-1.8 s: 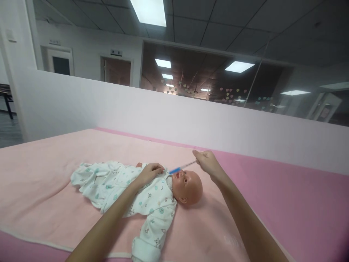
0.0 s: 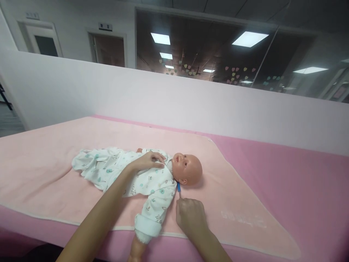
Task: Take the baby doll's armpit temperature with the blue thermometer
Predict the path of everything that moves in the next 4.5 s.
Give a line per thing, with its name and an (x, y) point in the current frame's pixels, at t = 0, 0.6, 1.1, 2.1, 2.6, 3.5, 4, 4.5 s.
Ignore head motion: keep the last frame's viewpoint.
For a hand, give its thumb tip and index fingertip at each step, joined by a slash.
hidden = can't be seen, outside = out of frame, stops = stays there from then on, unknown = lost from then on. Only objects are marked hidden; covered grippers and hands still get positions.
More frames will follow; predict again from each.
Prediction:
left hand: (164, 167)/(166, 165) (159, 166)/(164, 165) (161, 164)/(165, 164) (161, 165)/(164, 165) (161, 165)/(162, 165) (147, 170)/(155, 164) (148, 172)/(155, 164) (147, 169)/(147, 163)
right hand: (185, 205)/(182, 210) (162, 165)/(159, 165) (162, 166)/(158, 158) (164, 166)/(157, 159) (164, 166)/(157, 161) (161, 167)/(154, 162) (155, 168)/(151, 169) (159, 166)/(154, 168)

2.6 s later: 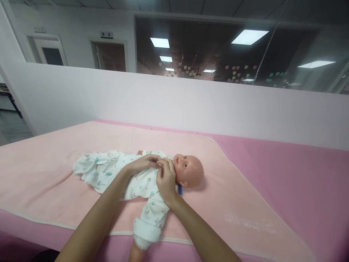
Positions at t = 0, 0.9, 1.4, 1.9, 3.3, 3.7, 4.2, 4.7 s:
left hand: (161, 167)/(162, 167) (147, 173)/(155, 166) (147, 174)/(154, 166) (146, 171)/(147, 165) (147, 172)/(147, 167) (147, 171)/(147, 169) (148, 170)/(148, 159) (148, 170)/(148, 160)
right hand: (163, 168)/(156, 163) (160, 169)/(153, 164) (154, 170)/(150, 171) (158, 168)/(153, 170) (157, 168)/(154, 169) (157, 168)/(154, 170) stops

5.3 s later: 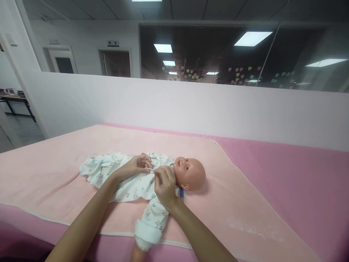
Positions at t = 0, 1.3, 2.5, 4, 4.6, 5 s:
left hand: (150, 171)/(151, 162) (132, 173)/(133, 174) (134, 176)/(137, 170) (134, 173)/(134, 171) stops

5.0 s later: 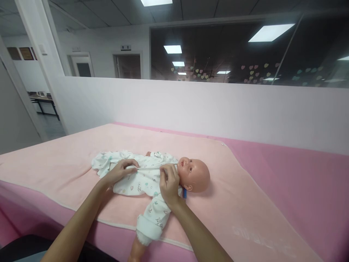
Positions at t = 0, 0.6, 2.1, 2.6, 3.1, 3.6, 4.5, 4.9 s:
blue-tipped thermometer: (185, 199) (185, 199) (185, 199) (182, 172) hidden hidden hidden hidden
left hand: (137, 169)/(138, 169) (137, 168)/(137, 168) (170, 169)/(173, 167) (163, 151)/(165, 150) (161, 152)/(162, 151) (163, 157)/(161, 158) (165, 157)/(162, 161) (165, 157)/(158, 162)
right hand: (164, 169)/(159, 170) (164, 170)/(159, 170) (188, 216)/(190, 223) (192, 177)/(188, 182) (169, 157)/(166, 157) (174, 172)/(173, 176) (202, 160)/(197, 157) (205, 157)/(203, 154)

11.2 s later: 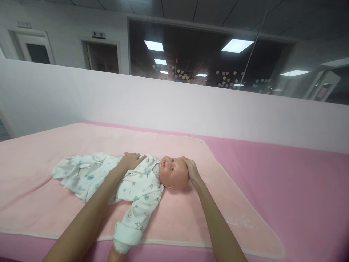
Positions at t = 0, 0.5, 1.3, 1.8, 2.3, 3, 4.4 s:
blue-tipped thermometer: hidden hidden hidden hidden hidden (156, 155) (148, 150)
left hand: (145, 156)/(139, 160) (146, 156)/(139, 161) (144, 152)/(144, 149) (148, 158)/(150, 156) (142, 152)/(147, 151) (145, 153)/(147, 151) (133, 151)/(138, 150)
right hand: (182, 156)/(179, 161) (182, 156)/(179, 161) (182, 156)/(180, 162) (183, 156)/(179, 159) (151, 157)/(151, 155) (164, 149)/(165, 149) (165, 146)/(169, 155)

